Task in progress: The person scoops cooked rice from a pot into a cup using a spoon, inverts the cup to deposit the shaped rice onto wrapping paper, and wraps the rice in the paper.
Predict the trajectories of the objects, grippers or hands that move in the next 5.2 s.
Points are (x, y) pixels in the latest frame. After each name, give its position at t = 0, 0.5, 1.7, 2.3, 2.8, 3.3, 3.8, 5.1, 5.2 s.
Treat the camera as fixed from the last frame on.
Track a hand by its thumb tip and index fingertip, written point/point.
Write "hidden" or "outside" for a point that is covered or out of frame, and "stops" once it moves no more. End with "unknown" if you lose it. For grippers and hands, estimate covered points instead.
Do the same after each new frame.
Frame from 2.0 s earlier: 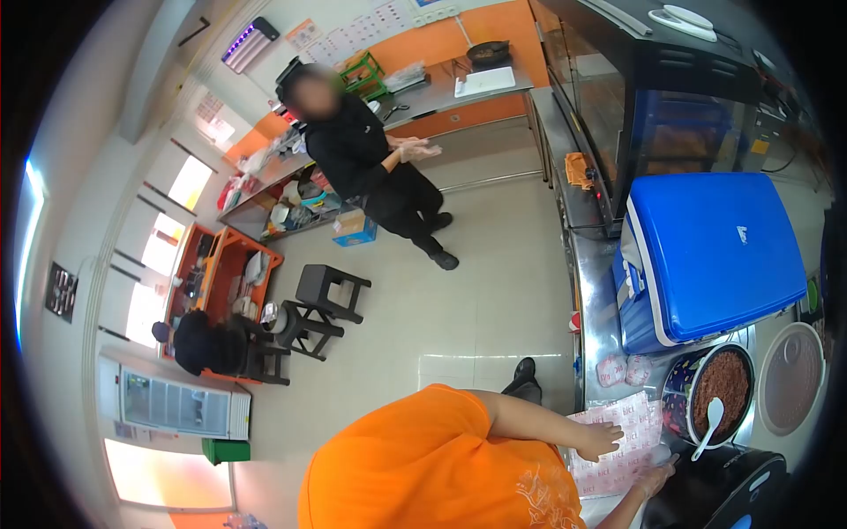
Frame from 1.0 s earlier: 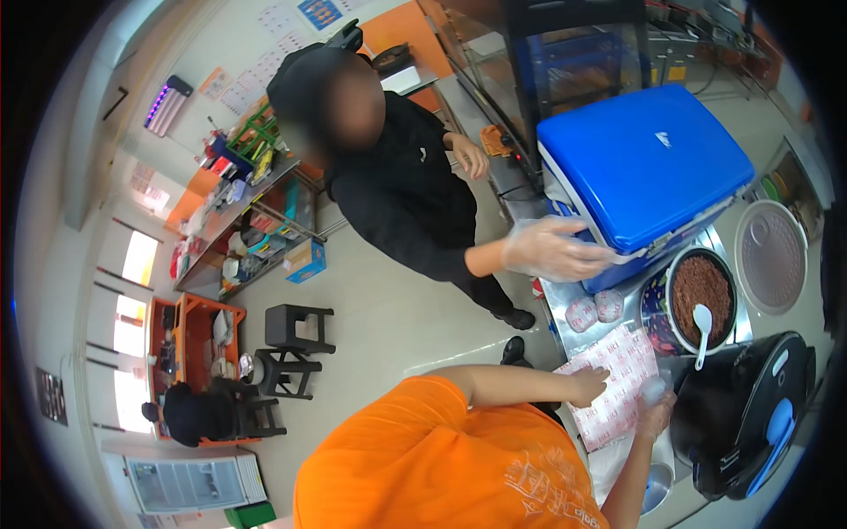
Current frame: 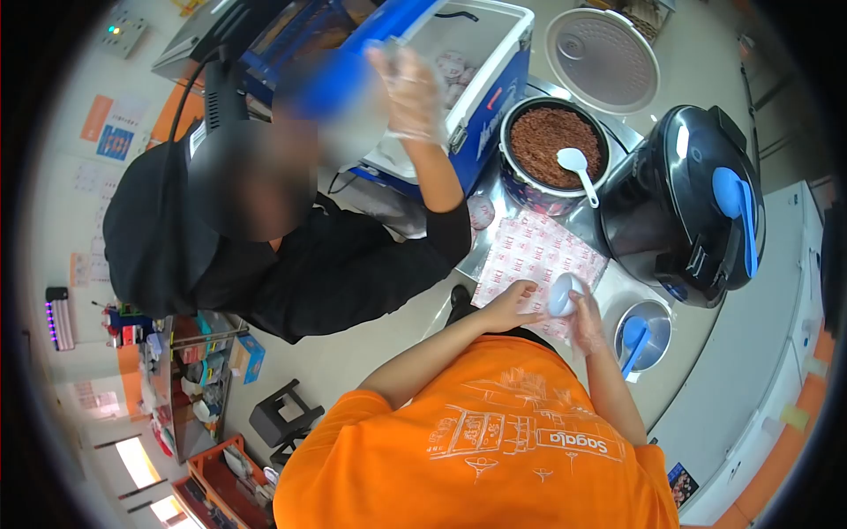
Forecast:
small white cup: (564, 295) (549, 310) (513, 291) (503, 282) (505, 282) (509, 272) (514, 267) (496, 280) (496, 280)
white rice spoon: (577, 168) (577, 168) (577, 163) (577, 145) (539, 123) (549, 130) (548, 140) (551, 135) (554, 135)
left hand: (538, 325)/(536, 288) (544, 342)/(552, 285) (505, 315)/(515, 273) (491, 300)/(510, 270) (487, 289)/(506, 273) (429, 168)/(457, 154) (384, 77)/(416, 75) (477, 270)/(501, 270) (480, 269)/(502, 270)
right hand: (571, 292)/(568, 277) (573, 301)/(546, 296) (584, 183)/(595, 184) (593, 174)/(592, 160) (558, 126)/(563, 125) (567, 129)/(574, 129) (575, 148)/(577, 147) (571, 145)/(572, 137) (585, 152)/(578, 129)

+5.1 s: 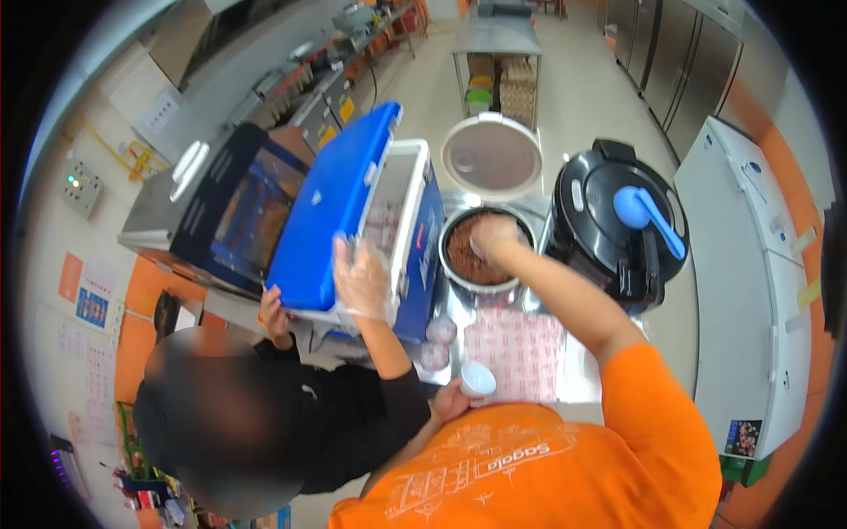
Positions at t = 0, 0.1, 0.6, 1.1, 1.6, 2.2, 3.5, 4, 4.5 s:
small white cup: (476, 380) (476, 379) (492, 373) (499, 375) (481, 340) (475, 353) (458, 359) stops
white rice spoon: (475, 245) (477, 243) (486, 236) (484, 251) (482, 254) (508, 236) (488, 232) (482, 231) (470, 253)
left hand: (457, 378)/(477, 370) (459, 376)/(478, 370) (472, 370)/(494, 363) (479, 368)/(500, 364) (456, 338)/(488, 326) (451, 346)/(479, 338) (437, 358)/(469, 348) (447, 363)/(472, 347) (449, 360)/(470, 341)
right hand: (492, 248)/(490, 240) (504, 250)/(492, 233) (499, 247)/(502, 250) (506, 268)/(502, 255) (505, 277)/(501, 260) (514, 257)/(515, 252) (503, 232)/(508, 236) (504, 231)/(506, 233) (478, 250)/(488, 246)

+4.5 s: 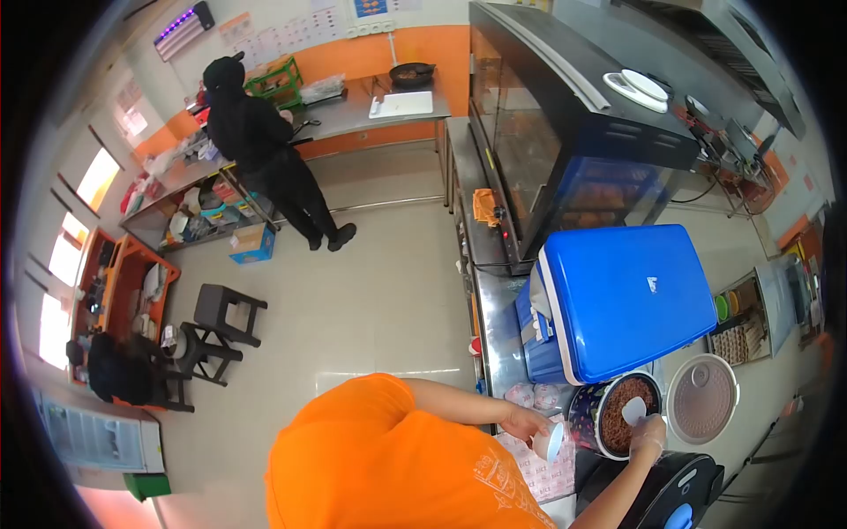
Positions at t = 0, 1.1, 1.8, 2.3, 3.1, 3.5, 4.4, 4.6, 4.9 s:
small white cup: (549, 440) (548, 441) (540, 440) (547, 443) (564, 440) (581, 416) (640, 414) (648, 420) (648, 414)
white rice spoon: (635, 413) (637, 435) (642, 424) (636, 419) (625, 418) (622, 422) (643, 437) (659, 436) (662, 428)
left hand: (545, 436)/(560, 441) (542, 433)/(557, 441) (532, 431)/(546, 437) (544, 432)/(555, 438) (573, 423)/(582, 436) (585, 395)/(591, 409) (652, 403)/(645, 414) (658, 409)/(653, 419) (657, 396)/(655, 411)
right hand: (641, 420)/(643, 425) (637, 442)/(637, 443) (638, 435)/(635, 437) (633, 427)/(623, 433) (626, 415)/(623, 425) (628, 419)/(621, 430) (645, 441)/(639, 448) (644, 455)/(644, 453) (643, 451)/(642, 450)

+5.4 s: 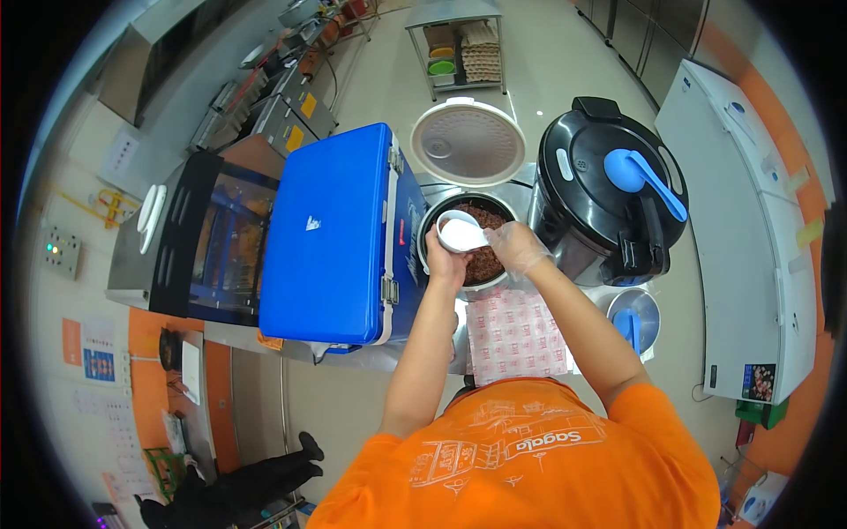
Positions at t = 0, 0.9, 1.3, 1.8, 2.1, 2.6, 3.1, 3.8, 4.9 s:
small white cup: (457, 231) (450, 318) (448, 312) (454, 250) (470, 231) (457, 235) (461, 239) (455, 243) (457, 251)
white rice spoon: (467, 235) (473, 245) (477, 249) (498, 230) (480, 224) (485, 210) (466, 240) (469, 236) (467, 248)
left hand: (435, 225)/(461, 218) (422, 314)/(447, 302) (422, 308)/(447, 298) (431, 243)/(456, 240) (448, 222)/(468, 223) (435, 229)/(459, 222) (440, 233)/(463, 220) (433, 235)/(459, 224) (435, 239)/(464, 236)
right hand: (485, 232)/(496, 243) (480, 249)/(488, 249) (477, 245)/(489, 251) (509, 224)/(518, 237) (501, 234)/(505, 236) (505, 228)/(505, 232) (486, 238)/(496, 257) (489, 233)/(504, 251) (484, 228)/(504, 241)

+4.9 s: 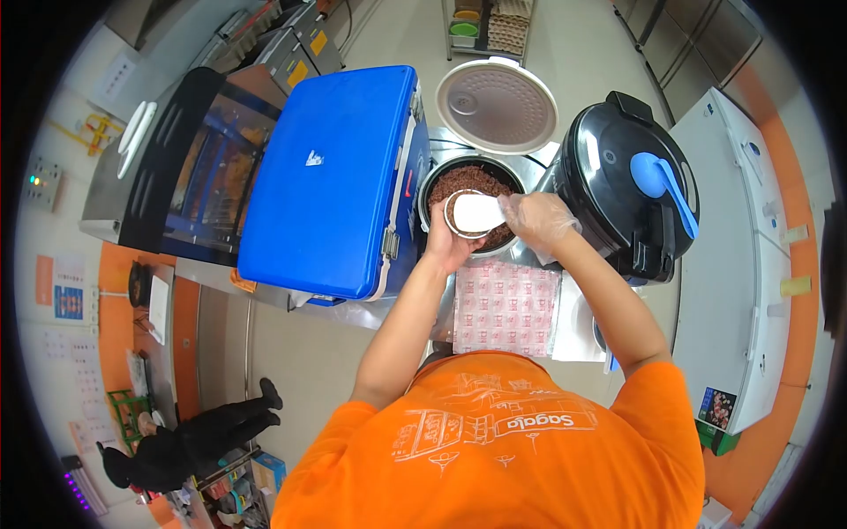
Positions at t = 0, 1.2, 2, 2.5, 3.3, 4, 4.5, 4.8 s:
small white cup: (468, 214) (462, 216) (472, 204) (470, 213) (463, 237) (457, 301) (515, 342) (517, 341)
white rice spoon: (482, 213) (506, 190) (484, 201) (491, 185) (489, 210) stops
left hand: (447, 197)/(478, 199) (437, 206)/(467, 206) (449, 196)/(477, 186) (443, 201)/(475, 194) (440, 221)/(473, 218) (430, 287)/(462, 282) (507, 318)/(505, 329) (495, 324)/(480, 320)
right hand: (505, 197)/(520, 213) (522, 193)/(529, 205) (509, 204)/(516, 223) (514, 189)/(522, 201) (512, 205)/(520, 214) (512, 261)/(516, 291) (518, 332)/(507, 326) (536, 327)/(514, 326)

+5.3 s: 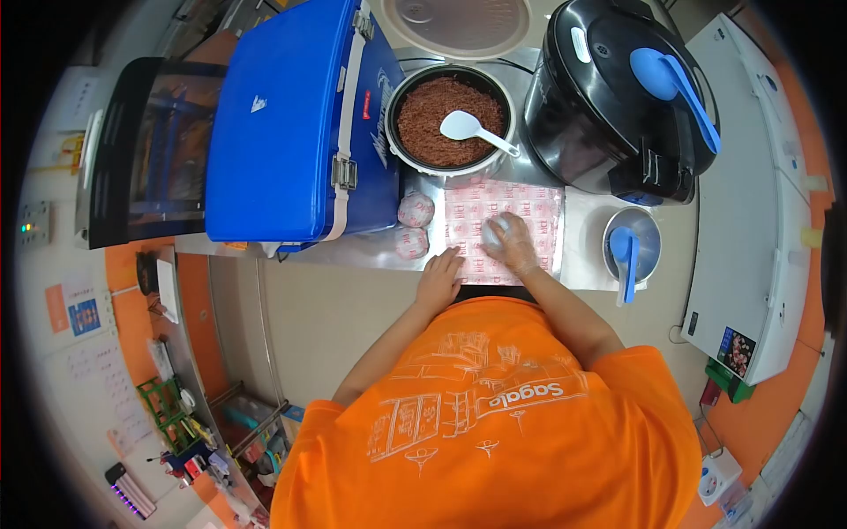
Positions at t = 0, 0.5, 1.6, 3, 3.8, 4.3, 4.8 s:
small white cup: (494, 233) (495, 233) (505, 235) (250, 209) hidden hidden hidden
left hand: (460, 281)/(462, 259) (463, 278)/(463, 254) (506, 253)/(508, 217) (271, 214)/(223, 207) (516, 253)/(518, 211) (497, 284)/(497, 267) (502, 292)/(497, 282)
right hand: (486, 243)/(491, 220) (488, 251)/(494, 215) (509, 248)/(512, 218) (534, 253)/(542, 228) (549, 261)/(551, 244) (552, 273)/(550, 265) (559, 284)/(556, 276)

